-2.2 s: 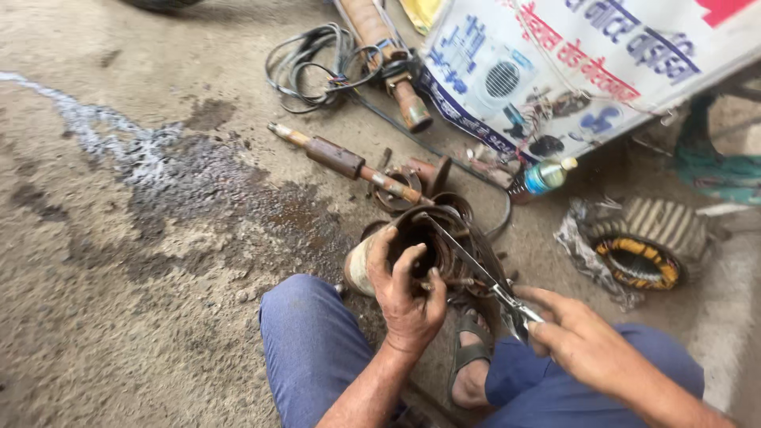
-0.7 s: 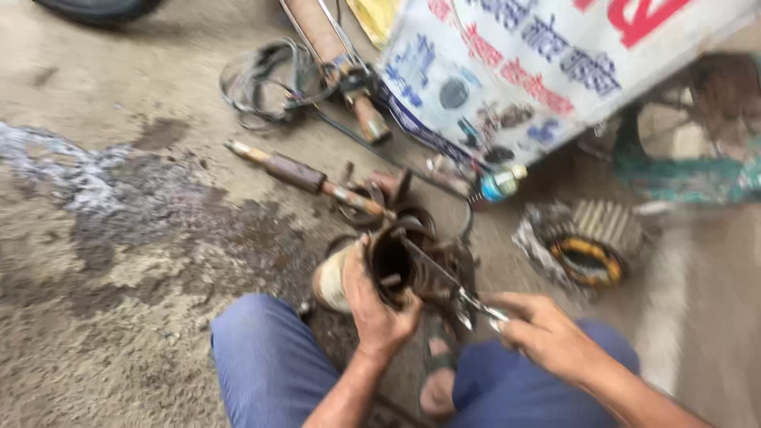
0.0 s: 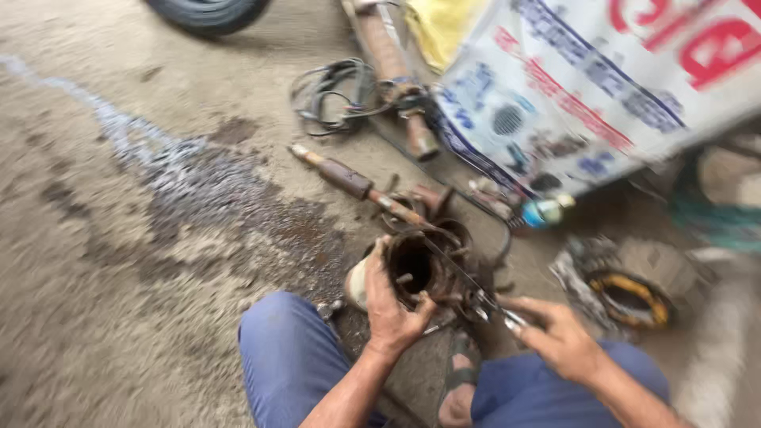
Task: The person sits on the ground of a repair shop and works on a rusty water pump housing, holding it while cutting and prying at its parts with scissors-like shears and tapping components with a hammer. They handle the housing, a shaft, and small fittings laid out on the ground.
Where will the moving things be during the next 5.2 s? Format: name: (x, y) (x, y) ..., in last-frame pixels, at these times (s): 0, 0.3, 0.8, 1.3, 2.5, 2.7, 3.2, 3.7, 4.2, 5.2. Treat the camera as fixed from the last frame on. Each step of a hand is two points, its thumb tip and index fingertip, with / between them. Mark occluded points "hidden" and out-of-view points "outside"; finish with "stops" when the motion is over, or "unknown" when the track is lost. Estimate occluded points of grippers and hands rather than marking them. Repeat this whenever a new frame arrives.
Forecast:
rusty cylindrical pump housing: (398, 271) (400, 273) (394, 269) (397, 271) (406, 273) (411, 275) (405, 276) (407, 265) (413, 258) (405, 263)
large steel shears: (480, 294) (489, 289) (461, 281) (472, 305) (490, 300) (495, 299) (505, 302) (483, 371) (414, 336) (434, 336)
left hand: (427, 292)/(382, 243) (426, 298)/(378, 245) (408, 295)/(365, 229) (420, 295)/(372, 228) (436, 305)/(385, 236) (436, 303)/(388, 231) (425, 301)/(385, 228) (396, 277)/(405, 211) (407, 272)/(441, 209) (391, 265)/(389, 211)
right hand: (517, 330)/(500, 301) (535, 328)/(512, 293) (522, 333)/(498, 299) (509, 335)/(490, 310) (527, 341)/(517, 291) (535, 340)/(526, 281) (555, 355)/(541, 300) (516, 419)/(503, 384) (395, 373)/(402, 332) (436, 252)/(456, 255)

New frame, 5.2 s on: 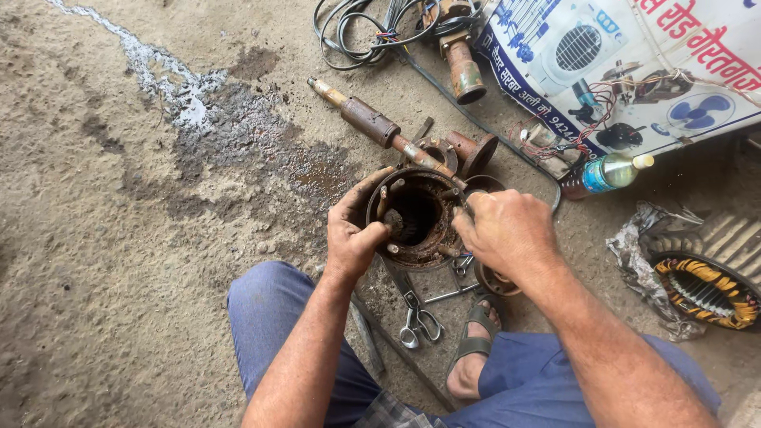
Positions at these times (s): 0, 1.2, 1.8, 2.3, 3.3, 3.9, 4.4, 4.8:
rusty cylindrical pump housing: (410, 219) (421, 238) (417, 227) (416, 235) (413, 266) (401, 253) (401, 262) (403, 266)
left hand: (390, 220)/(394, 156) (428, 205)/(479, 176) (393, 198)/(394, 177) (419, 296)/(417, 273) (424, 334)/(416, 309) (405, 310)/(396, 292) (411, 326)/(405, 305) (416, 336)/(413, 315)
right hand: (450, 208)/(476, 213) (450, 276)/(445, 230) (440, 282)/(451, 235) (432, 295)/(447, 243) (479, 286)/(459, 250) (374, 325)/(375, 299) (329, 330)/(336, 307) (331, 331)/(337, 310)

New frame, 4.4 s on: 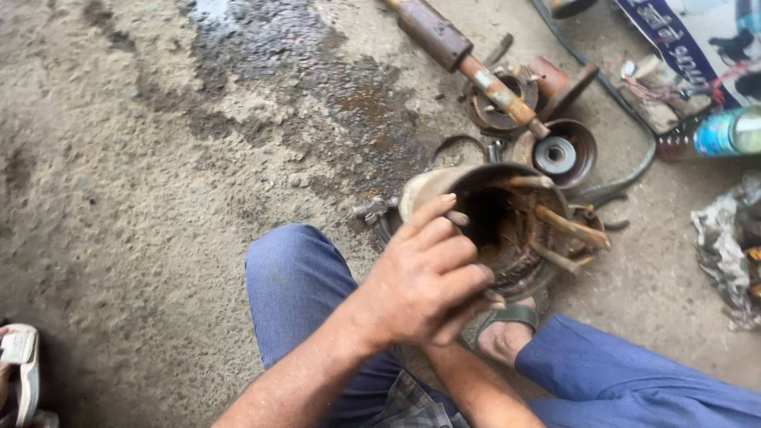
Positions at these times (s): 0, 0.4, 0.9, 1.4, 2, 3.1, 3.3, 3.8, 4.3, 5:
rusty cylindrical pump housing: (482, 226) (481, 231) (474, 218) (477, 208) (475, 202) (428, 216) (428, 214) (437, 208) (440, 204) (446, 186)
metal-handled hammer: (384, 232) (384, 232) (464, 265) (549, 300) outside (634, 283) (628, 279) (710, 311) (597, 227) outside
left hand: (485, 307)/(482, 282) (488, 318)/(490, 294) (479, 280)/(471, 261) (475, 266)/(464, 250) (529, 235)/(539, 199) (425, 216)/(403, 209) (429, 211)/(402, 210) (433, 207)/(403, 202) (432, 208)/(402, 201) (433, 192)/(404, 186)
right hand: (367, 278)/(374, 253) (370, 280)/(376, 258) (439, 267)/(434, 245) (622, 329)/(594, 285) (751, 251)/(747, 229) (628, 309)/(607, 266) (617, 300)/(605, 249) (606, 270)/(596, 232) (640, 267)/(632, 249) (734, 286)/(711, 262)

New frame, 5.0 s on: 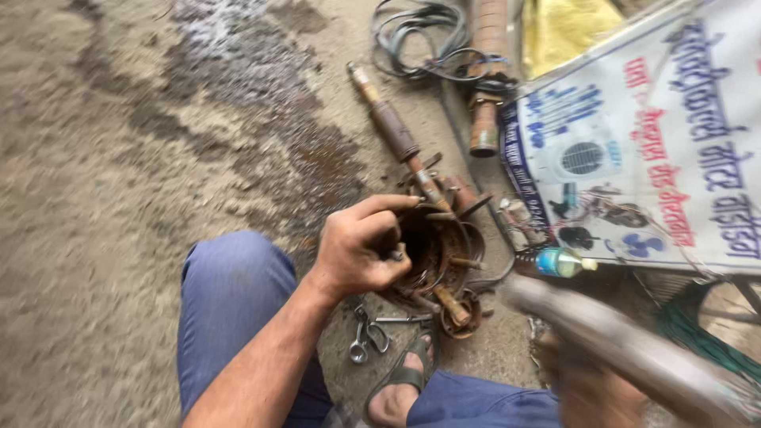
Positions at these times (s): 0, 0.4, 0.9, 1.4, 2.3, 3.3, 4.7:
rusty cylindrical pump housing: (414, 250) (408, 246) (411, 247) (411, 248) (423, 247) (421, 235) (449, 226)
metal-handled hammer: (606, 351) (510, 303) (529, 304) (483, 296) (349, 341) stops
left hand: (401, 252)/(383, 241) (400, 244)/(382, 232) (403, 242)/(389, 233) (399, 245)/(386, 237) (415, 251)/(426, 243) (385, 288)/(384, 278) (432, 271)/(441, 267)
right hand: (564, 354)/(552, 338) (515, 321)/(513, 310) (527, 319)/(522, 304) (490, 320)/(483, 310) (484, 272)/(473, 249) (479, 240)/(442, 229) (512, 229)/(508, 203)

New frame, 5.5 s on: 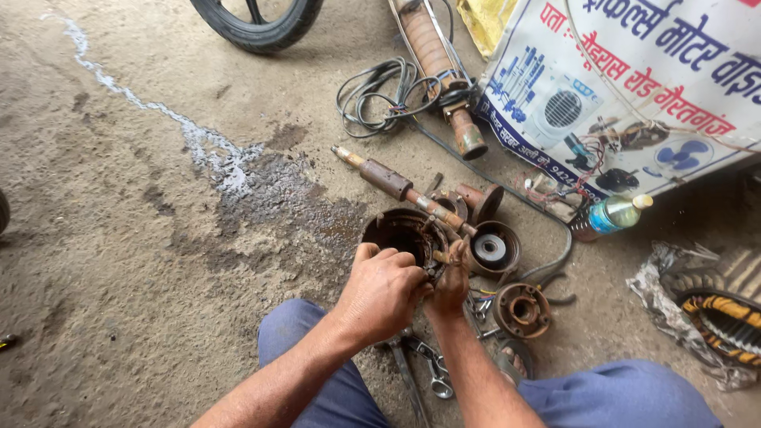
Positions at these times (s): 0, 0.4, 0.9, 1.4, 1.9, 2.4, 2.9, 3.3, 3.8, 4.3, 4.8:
rusty cylindrical pump housing: (404, 250) (406, 248) (402, 261) (407, 265) (377, 234) (337, 258) (323, 288) (418, 293) (457, 292) (405, 272) (345, 273)
thin black rubber ring: hidden (427, 244) (341, 247) (339, 238) (337, 229) stops
left hand: (423, 291)/(417, 293) (413, 276)/(413, 275) (371, 208)/(371, 205) (353, 201)/(341, 174) (410, 272)/(391, 249) (340, 268)/(325, 263) (269, 299)/(260, 295) (323, 236)/(320, 258) (370, 236)/(366, 255) (363, 224)/(372, 220) (280, 243)/(320, 219)
right hand: (465, 218)/(449, 200) (425, 222)/(429, 200) (456, 222)/(441, 201) (467, 239)/(460, 220) (444, 193)/(398, 182) (389, 235)/(404, 247) (379, 247)/(396, 249) (488, 255)/(502, 256) (520, 277)/(537, 273) (373, 285)/(379, 259) (299, 326)/(297, 312)

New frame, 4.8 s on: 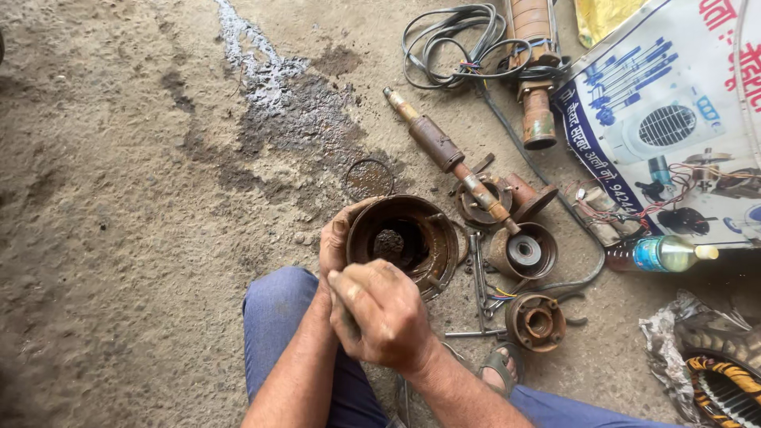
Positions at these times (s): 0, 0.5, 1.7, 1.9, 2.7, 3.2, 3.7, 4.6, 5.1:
rusty cylindrical pump housing: (402, 247) (405, 250) (419, 241) (418, 236) (423, 230) (421, 230) (410, 229) (421, 223) (419, 222)
large steel shears: (431, 342) (431, 342) (457, 342) (500, 320) (575, 258) (604, 249) (579, 211) (605, 210) (689, 213)
left hand: (338, 192)/(381, 173) (369, 229)/(371, 182) (392, 259)/(383, 200) (396, 248)/(385, 190) (402, 242)/(393, 185) (406, 240)/(394, 184) (417, 236)/(404, 177) (457, 219)/(441, 161) (454, 218)/(437, 161)
right hand: (336, 293)/(338, 277) (546, 238)/(556, 241) (437, 329)/(442, 328) (492, 291)/(485, 292) (564, 282)/(591, 246) (609, 268)/(630, 223) (604, 259)/(577, 208) (631, 252)/(599, 201) (722, 264)/(666, 207)

